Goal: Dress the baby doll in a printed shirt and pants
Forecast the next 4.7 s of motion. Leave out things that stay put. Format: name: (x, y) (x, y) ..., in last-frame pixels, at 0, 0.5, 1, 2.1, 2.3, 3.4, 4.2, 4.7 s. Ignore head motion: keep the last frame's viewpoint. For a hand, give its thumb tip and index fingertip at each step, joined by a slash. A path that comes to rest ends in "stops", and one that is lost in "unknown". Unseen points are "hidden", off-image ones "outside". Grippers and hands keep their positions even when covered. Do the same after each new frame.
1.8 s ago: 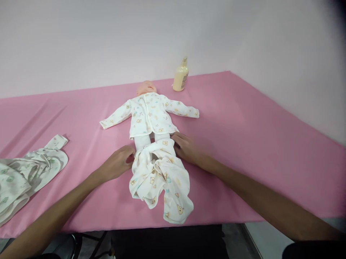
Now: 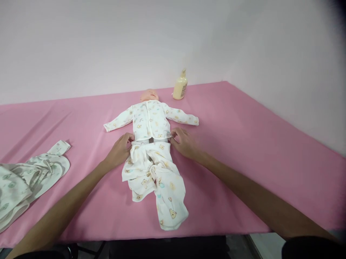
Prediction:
white printed baby pants: (155, 178) (157, 179) (158, 179) (159, 178) (158, 177) (159, 171) (160, 170) (162, 171)
white printed baby shirt: (151, 119) (151, 119) (151, 119) (149, 113) (149, 113) (147, 115) (149, 114) (151, 114)
left hand: (136, 144)/(134, 142) (132, 144)/(134, 143) (145, 141)/(140, 139) (148, 134)/(152, 124) (139, 132)/(142, 130) (139, 140)/(136, 145) (139, 137)/(142, 132) (162, 132)/(167, 135)
right hand: (173, 138)/(173, 138) (169, 136)/(167, 136) (150, 147)/(155, 150) (158, 145)/(159, 146) (156, 142)/(158, 143) (159, 126)/(160, 121) (172, 140)/(173, 135) (178, 122)/(179, 128)

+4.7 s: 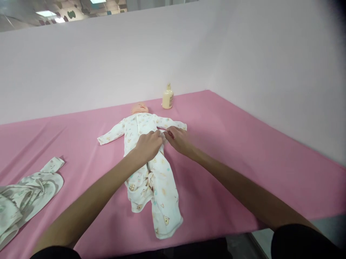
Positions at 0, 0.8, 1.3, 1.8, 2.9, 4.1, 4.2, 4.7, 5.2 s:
white printed baby shirt: (141, 127) (148, 122) (150, 122) (149, 122) (141, 124) (135, 124) (135, 124) (135, 128) (136, 128)
left hand: (152, 142)/(157, 144) (168, 149)/(159, 150) (160, 151)/(159, 145) unknown
right hand: (166, 132)/(168, 137) (167, 138)/(174, 140) (169, 136)/(175, 137) (167, 142)/(172, 144) (143, 144)/(142, 144) (132, 140)/(130, 141) (132, 137)/(130, 139) (142, 121)/(138, 122) (142, 130)/(143, 125)

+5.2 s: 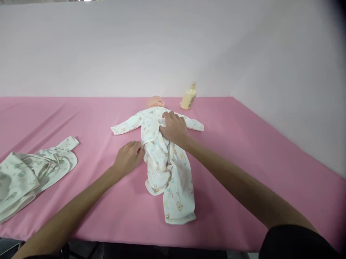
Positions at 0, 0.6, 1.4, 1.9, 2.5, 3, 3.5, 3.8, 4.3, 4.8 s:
white printed baby pants: (170, 173) (174, 181) (173, 174) (170, 170) (165, 169) (166, 162) (167, 165) (168, 164) (172, 169) (165, 171)
white printed baby shirt: (155, 122) (160, 121) (160, 121) (160, 121) (160, 121) (160, 121) (160, 121) (160, 121) (161, 120) (163, 116)
left hand: (141, 149)/(137, 155) (162, 188)/(155, 182) (155, 188)/(155, 190) (169, 184)/(155, 160) (157, 179)/(148, 161) (155, 183)/(151, 167) (197, 210)/(180, 204) (173, 193)/(175, 203) (166, 184)/(162, 184) (176, 133)/(177, 131)
right hand: (162, 124)/(164, 119) (163, 162)/(175, 168) (170, 142)/(173, 149) (177, 165)/(184, 169) (170, 169)/(180, 174) (172, 147)/(178, 151) (177, 163)/(177, 167) (188, 164)/(189, 169) (181, 137)/(182, 135) (188, 119)/(192, 124)

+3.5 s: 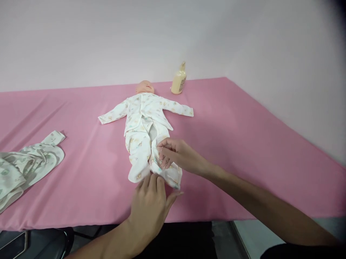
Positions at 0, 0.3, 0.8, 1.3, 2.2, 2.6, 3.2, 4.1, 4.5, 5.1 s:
white printed baby pants: (149, 153) (151, 151) (153, 155) (151, 158) (152, 157) (158, 158) (155, 157) hidden hidden (152, 157)
white printed baby shirt: (145, 109) (145, 109) (146, 108) (147, 103) (150, 100) (152, 100) (151, 99) (150, 101) (150, 103) (143, 103)
left hand: (178, 191)/(163, 187) (158, 178)/(159, 187) (145, 171)/(143, 171) (160, 120)/(162, 118) (166, 119)/(163, 118) (160, 111)/(157, 105) (159, 114)/(156, 109) unknown
right hand: (158, 150)/(159, 153) (169, 149)/(170, 154) (166, 124)/(167, 121) (172, 103)/(175, 109) (172, 121)/(173, 127) (170, 128)/(179, 133) (170, 122)/(177, 126) (168, 131)/(177, 134) (167, 130)/(174, 134) (149, 117)/(149, 119)

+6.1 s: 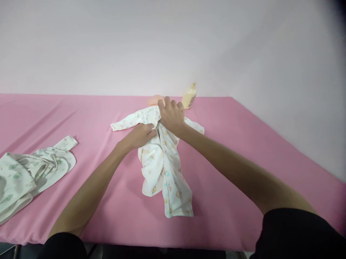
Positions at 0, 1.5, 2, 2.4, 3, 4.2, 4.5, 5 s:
white printed baby shirt: (154, 116) (147, 122) (148, 123) (144, 120) (142, 125) (142, 124) (143, 123) (146, 124)
baby doll: (157, 101) (149, 103) stops
left hand: (154, 131)/(147, 135) (129, 132)/(132, 137) (127, 132)/(130, 136) (137, 143)/(135, 146) (136, 147)/(135, 153) (135, 137)/(136, 139) (139, 147)/(137, 148) (135, 144)/(134, 148)
right hand: (162, 111)/(159, 105) (138, 133)/(142, 136) (137, 130)/(140, 130) (141, 142)/(143, 139) (143, 131)/(142, 133) (144, 127)/(146, 130) (149, 126)/(146, 125) (156, 126)/(155, 127)

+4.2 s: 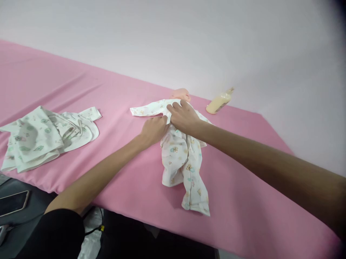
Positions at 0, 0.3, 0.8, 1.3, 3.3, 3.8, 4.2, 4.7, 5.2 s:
white printed baby pants: (184, 160) (184, 159) (185, 161) (185, 157) hidden (176, 166) (183, 169) (176, 170) (172, 161)
white printed baby shirt: (174, 113) (173, 112) (178, 113) (181, 111) hidden (189, 116) (198, 118) (212, 115) (217, 114)
baby doll: (181, 95) (180, 95) (181, 94) (183, 93) hidden (187, 94) (190, 94) stops
left hand: (166, 123)/(163, 126) (166, 134)/(162, 136) (162, 131)/(159, 134) (164, 131)/(162, 132) unknown
right hand: (176, 116)/(175, 120) (180, 117)/(175, 115) (190, 118)/(186, 120) (199, 117)/(194, 117) unknown

